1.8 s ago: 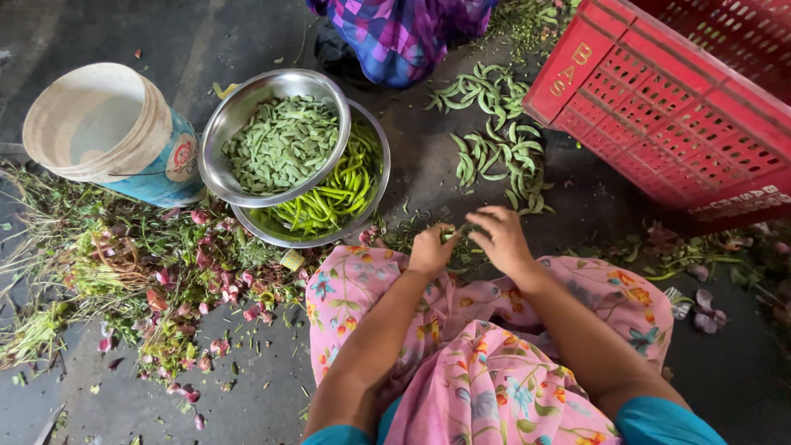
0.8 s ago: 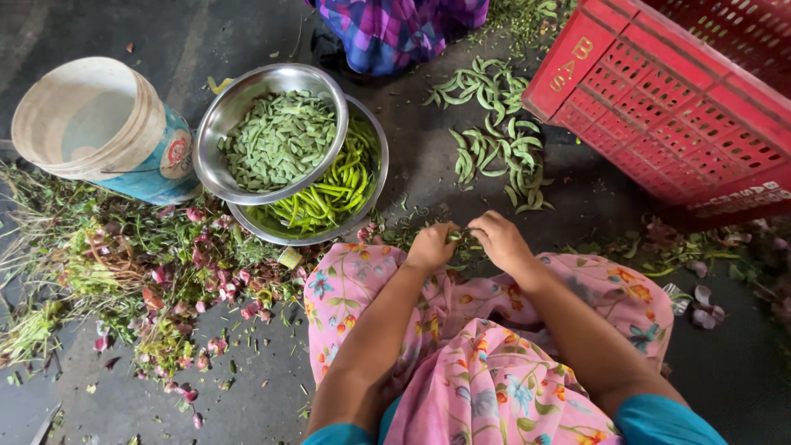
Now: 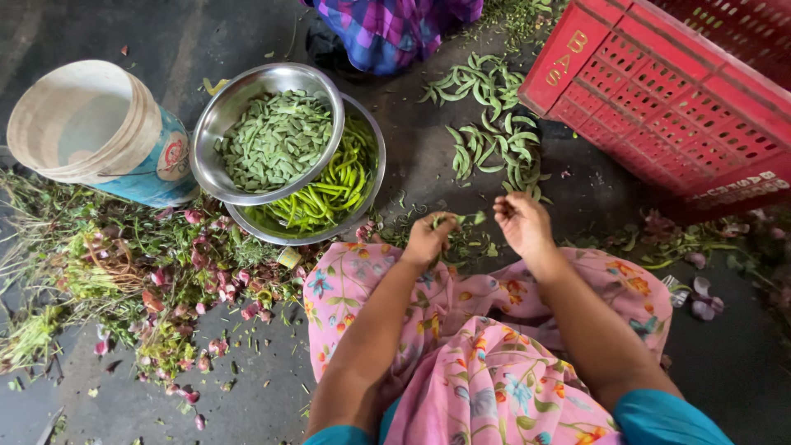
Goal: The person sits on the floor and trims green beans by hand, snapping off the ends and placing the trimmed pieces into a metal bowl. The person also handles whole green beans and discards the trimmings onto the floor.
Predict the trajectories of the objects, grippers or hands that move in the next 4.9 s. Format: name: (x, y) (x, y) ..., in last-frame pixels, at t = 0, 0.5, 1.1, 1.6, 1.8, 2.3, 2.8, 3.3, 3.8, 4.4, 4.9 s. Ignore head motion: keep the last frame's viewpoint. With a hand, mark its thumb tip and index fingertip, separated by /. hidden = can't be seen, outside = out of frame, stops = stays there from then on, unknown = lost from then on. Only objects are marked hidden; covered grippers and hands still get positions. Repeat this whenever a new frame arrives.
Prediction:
handful of green bean pods: (442, 221) (446, 220) (430, 223) (452, 236) (456, 241) (441, 222) (447, 229) (448, 239) (447, 224) (452, 233) (497, 217)
left hand: (453, 219)/(458, 219) (446, 220)/(451, 218) (442, 218)/(446, 216) (452, 240)/(451, 231) (451, 249)/(448, 239) (452, 221)/(457, 221) (458, 221)/(461, 221) (448, 224)/(447, 220) (437, 214)/(439, 214) (450, 235)/(449, 225) (435, 221)/(436, 218)
right hand: (514, 195)/(509, 193) (484, 214)/(477, 213) (452, 264)/(464, 262) (467, 237)/(466, 229) (466, 243)/(466, 236) (491, 204)/(487, 208) (459, 246)/(455, 247) (467, 234)/(469, 232) (451, 239)/(456, 238) (469, 237)/(468, 234) (500, 200)/(493, 201)

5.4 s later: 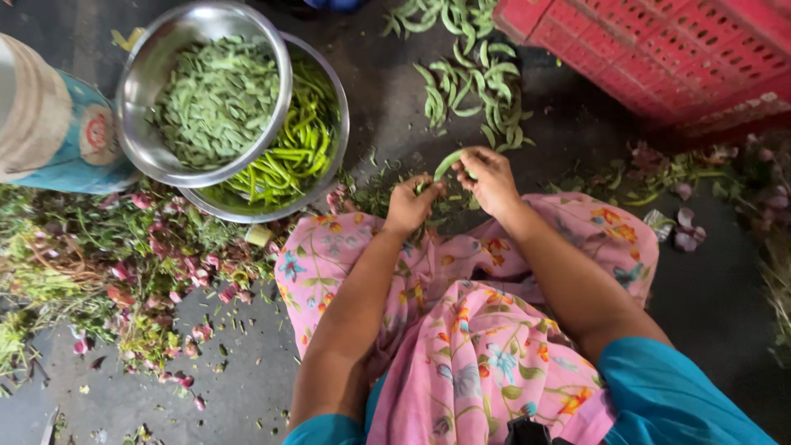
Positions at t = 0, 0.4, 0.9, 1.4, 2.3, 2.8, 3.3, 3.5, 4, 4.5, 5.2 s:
handful of green bean pods: (447, 164) (437, 191) (427, 184) (437, 193) (437, 192) (443, 192) (427, 189) (423, 175) (437, 189) (431, 187) (421, 180)
left hand: (438, 186)/(439, 185) (433, 193)/(429, 190) (432, 186)/(425, 179) (435, 204)/(432, 191) (436, 197)/(431, 190) (445, 191)/(440, 177) (429, 176)/(429, 184) (429, 176)/(425, 174) (435, 196)/(431, 189) (434, 186)/(432, 180) (430, 180)/(436, 180)
right hand: (465, 156)/(462, 158) (446, 195)/(449, 190) (453, 176)/(456, 172) (446, 200)/(450, 196) (448, 196)/(448, 186) (453, 165)/(447, 174) (435, 206)/(433, 202) (442, 191)/(442, 186) (445, 197)/(447, 192) (445, 178)/(443, 177) (456, 167)/(455, 169)

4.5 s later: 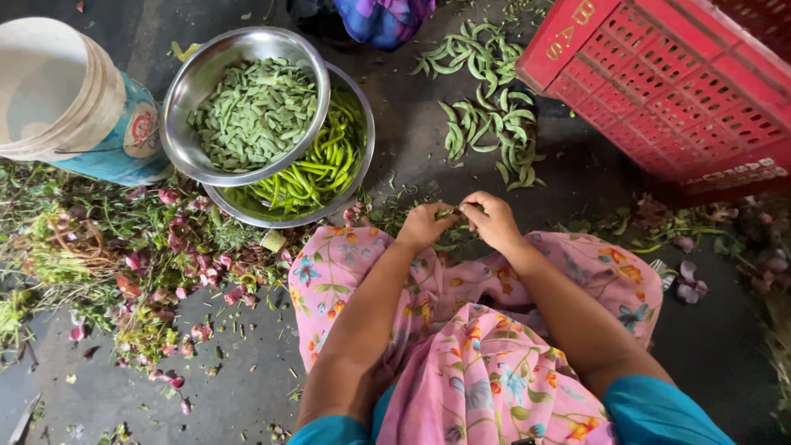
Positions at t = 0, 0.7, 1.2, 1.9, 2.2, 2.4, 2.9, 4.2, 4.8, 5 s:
handful of green bean pods: (450, 214) (442, 206) (449, 211) (439, 208) (454, 215) (451, 213) (462, 216) (466, 213) (454, 211) (452, 207)
left hand: (453, 214)/(451, 208) (450, 208)/(455, 209) (447, 217)/(448, 209) (448, 208)/(442, 201) (461, 207)/(466, 217) (459, 210)/(463, 220) (470, 227)/(468, 227) (466, 220)/(470, 213) (454, 219)/(454, 209) (451, 220)/(448, 213)
right hand: (464, 207)/(463, 206) (477, 198)/(476, 200) (467, 213)/(470, 209) (498, 186)/(495, 189) (458, 219)/(453, 218) (462, 215)/(460, 215) (470, 215)/(475, 215) (496, 199)/(495, 201) (469, 223)/(470, 219) (467, 222)/(469, 221)

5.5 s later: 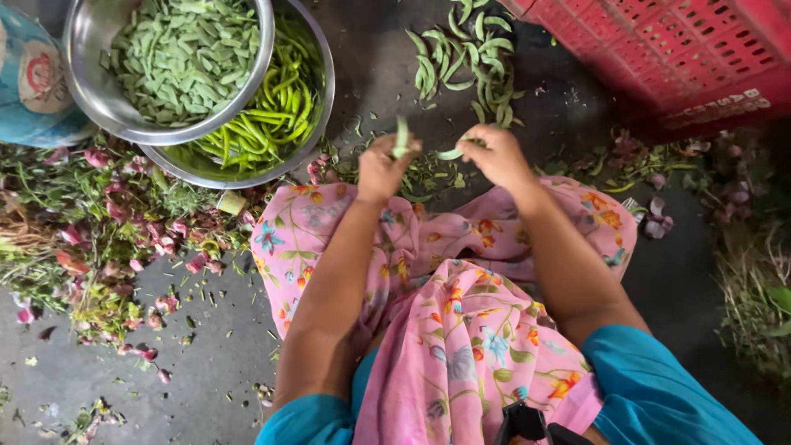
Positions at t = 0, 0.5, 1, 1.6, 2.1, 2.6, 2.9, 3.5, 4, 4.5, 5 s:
handful of green bean pods: (403, 140) (432, 167) (412, 141) (443, 165) (421, 152) (399, 140) (426, 150) (452, 134) (428, 163) (406, 149) (423, 163)
handful of snapped bean pieces: hidden hidden (485, 155) hidden hidden (497, 131) (471, 164) hidden hidden hidden hidden
left hand: (417, 149)/(409, 142) (417, 184)/(419, 173) (428, 160)/(433, 153) (427, 180)/(431, 169) (424, 168)/(427, 158) (423, 157)/(430, 150) (436, 171)/(435, 159) (426, 165)/(421, 155) (424, 172)/(423, 155) (420, 153)/(422, 152) (420, 170)/(417, 160)
right hand: (463, 143)/(463, 143) (439, 177)/(439, 172) (479, 136)/(476, 131) (439, 180)/(442, 169) (433, 174)/(441, 170) (496, 113)/(491, 123) (462, 146)/(458, 143) (467, 124)/(463, 126) (435, 169)/(440, 162) (425, 168)/(431, 169) (439, 174)/(439, 172)

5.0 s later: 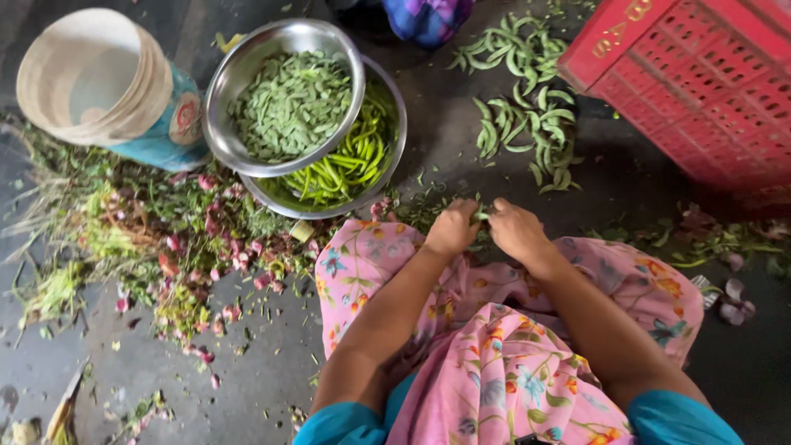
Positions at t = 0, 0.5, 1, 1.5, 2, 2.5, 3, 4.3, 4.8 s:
handful of green bean pods: (481, 214) (436, 201) (479, 201) (502, 223) (487, 203) (489, 202) (473, 194) (488, 204) (467, 193)
left hand: (478, 220)/(476, 210) (449, 203)/(450, 204) (482, 211)/(483, 202) (494, 233)/(490, 224) (498, 210)/(501, 212) (488, 193)/(495, 196) (467, 181)/(471, 187) (487, 213)/(481, 202) (479, 196)/(484, 195)
right hand: (496, 226)/(496, 224) (483, 196)/(485, 195) (504, 198)/(501, 201) (503, 236)/(503, 226) (496, 213)/(502, 214) (510, 193)/(509, 192) (487, 260)/(495, 254) (504, 212)/(506, 207) (490, 201)/(498, 201)

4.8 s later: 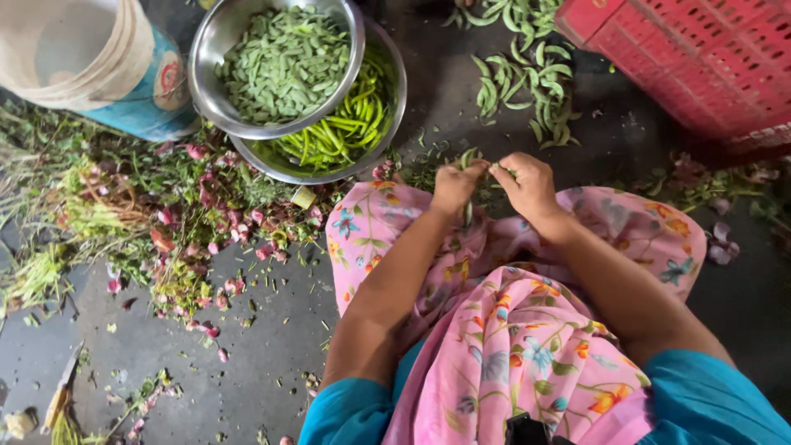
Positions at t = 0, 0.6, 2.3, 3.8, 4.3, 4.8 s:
handful of green bean pods: (470, 161) (473, 174) (400, 147) hidden hidden hidden
green bean pod: hidden hidden hidden (486, 184) (469, 181) (455, 173)
left hand: (482, 164)/(486, 164) (478, 177)/(485, 183) (406, 139)/(415, 154) (477, 185)/(479, 174) (455, 190)/(459, 177) (461, 176)/(463, 174)
right hand: (496, 168)/(503, 168) (502, 176)/(496, 173) (167, 89)/(122, 31) (498, 192)/(497, 183) (485, 196)/(479, 176) (490, 164)/(489, 163)

